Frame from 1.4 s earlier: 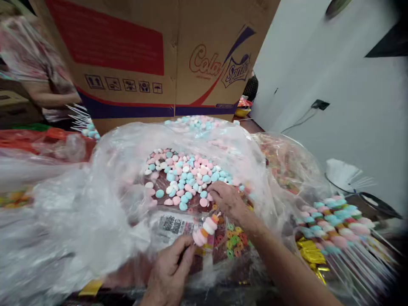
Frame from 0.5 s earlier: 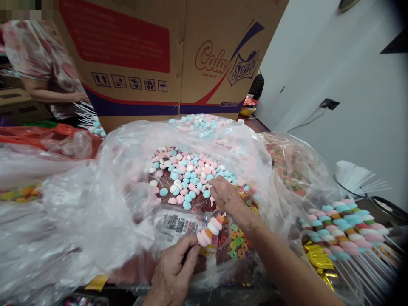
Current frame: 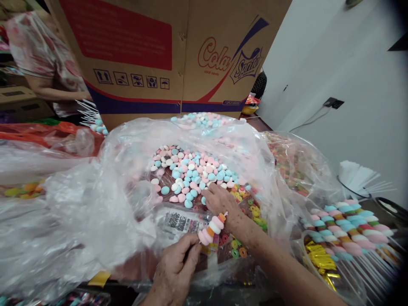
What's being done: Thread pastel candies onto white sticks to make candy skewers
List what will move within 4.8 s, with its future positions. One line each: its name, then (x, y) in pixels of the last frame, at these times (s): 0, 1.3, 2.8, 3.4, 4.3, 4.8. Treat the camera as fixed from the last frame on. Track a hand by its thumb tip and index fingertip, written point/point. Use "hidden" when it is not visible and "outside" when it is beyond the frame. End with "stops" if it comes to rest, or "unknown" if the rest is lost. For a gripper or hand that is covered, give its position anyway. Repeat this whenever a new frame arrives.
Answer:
pink, white and orange candy skewer: (211, 230) (196, 219) (205, 222) (204, 220) (205, 221) (300, 200)
blue round candy: hidden hidden (218, 200) (212, 203) (213, 207) (305, 187)
white round candy: hidden hidden (222, 195) (214, 199) (215, 202) (308, 180)
left hand: (200, 245)/(204, 254) (191, 234)/(191, 239) (197, 238)/(200, 241) (197, 237)/(200, 239) (196, 235)/(195, 243) unknown

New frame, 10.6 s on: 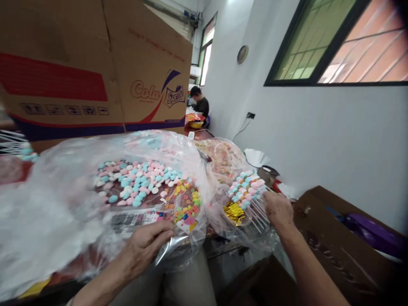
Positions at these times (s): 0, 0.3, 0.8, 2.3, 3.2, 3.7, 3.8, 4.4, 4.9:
blue and pink candy skewer: hidden (234, 184) (180, 211) (168, 236) (164, 246) (163, 244) (158, 249) stops
clear printed candy wrapper: (172, 236) (160, 235) (139, 232) (126, 273) (145, 260) (146, 255) (146, 256) (138, 272) (144, 264)
left hand: (172, 232)/(175, 238) (164, 229)/(165, 239) (145, 223)/(147, 230) (160, 265)/(157, 265) (164, 267)/(168, 253) (160, 262)/(165, 244) (161, 264)/(167, 245) (161, 289)/(158, 268) (163, 275)/(163, 256)
right hand: (269, 197)/(267, 201) (257, 198)/(253, 195) (215, 212)/(206, 210) (196, 209)/(198, 219) (192, 221)/(195, 233) (195, 225)/(202, 235) (190, 225)/(197, 237) (190, 221)/(194, 232) (192, 227)/(200, 236)

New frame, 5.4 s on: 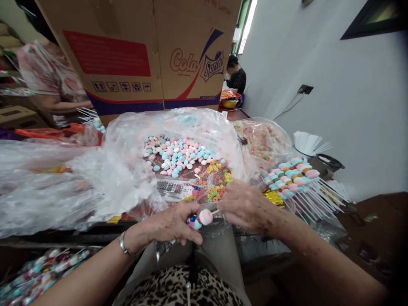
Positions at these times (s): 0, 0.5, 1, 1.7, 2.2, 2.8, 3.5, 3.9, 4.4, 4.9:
blue and pink candy skewer: (194, 223) (193, 224) (196, 221) (195, 225) (185, 231) (199, 195) (186, 195) (189, 193) (198, 188) (206, 183)
clear printed candy wrapper: (178, 235) (179, 237) (189, 225) (190, 230) (181, 237) (198, 199) (185, 197) (188, 194) (197, 189) (206, 184)
left hand: (206, 245)/(201, 227) (205, 246)/(201, 227) (202, 238)/(206, 219) (204, 248)/(204, 228) (211, 223)/(208, 222) (205, 171)/(203, 186) (205, 177)/(208, 188) (213, 179)/(203, 191) (220, 191)/(221, 195) (215, 176)/(210, 186)
right hand: (223, 207)/(228, 215) (220, 208)/(224, 217) (225, 204)/(233, 214) (221, 206)/(225, 215) (208, 205)/(208, 210) (201, 184)/(205, 186) (206, 174)/(203, 182) (211, 183)/(203, 172) (233, 186)/(232, 192) (276, 195)/(272, 197)

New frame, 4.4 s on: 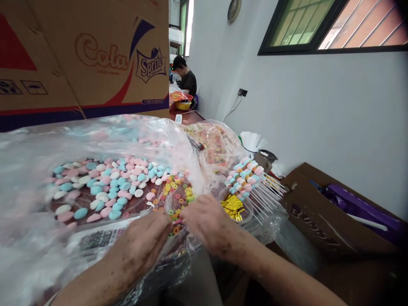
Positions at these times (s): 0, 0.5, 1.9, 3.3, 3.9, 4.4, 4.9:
blue and pink candy skewer: (139, 244) (152, 229) (145, 248) hidden (128, 212) hidden hidden
clear printed candy wrapper: (138, 246) (152, 231) (144, 251) hidden (128, 212) hidden hidden
gold twist tie: hidden hidden (161, 211) hidden (140, 200) hidden hidden
clear printed candy wrapper: (101, 244) (101, 244) (101, 244) (101, 244) (101, 244) (111, 240) (115, 240)
left hand: (174, 232)/(175, 238) (164, 215)/(158, 230) (158, 216)/(154, 222) (160, 231)/(165, 236) (107, 189)/(134, 219) unknown
right hand: (190, 217)/(190, 224) (236, 200)/(233, 203) (169, 217)/(171, 228) (175, 223)/(165, 228) (149, 193)/(146, 202) (138, 229)/(137, 222) (141, 213)/(139, 224)

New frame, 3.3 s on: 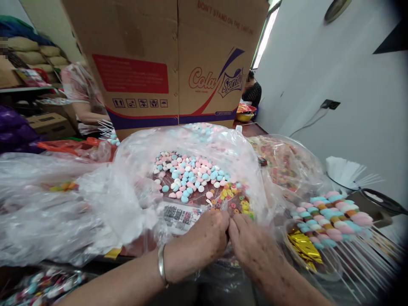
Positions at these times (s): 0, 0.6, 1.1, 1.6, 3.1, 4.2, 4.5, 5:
clear printed candy wrapper: (180, 216) (180, 216) (181, 217) (182, 218) (236, 244) (214, 226) (207, 223) (203, 226)
blue, pink and yellow candy skewer: hidden hidden hidden hidden hidden (271, 218) (256, 216) (246, 225)
left hand: (222, 229)/(229, 237) (211, 179)/(220, 209) unknown
right hand: (238, 229)/(227, 229) (228, 192)/(223, 199) (201, 219)/(201, 212) (203, 206)/(200, 214) (262, 221)/(265, 246) (319, 241)/(309, 238) (300, 234)/(290, 232) (291, 236)/(280, 232)

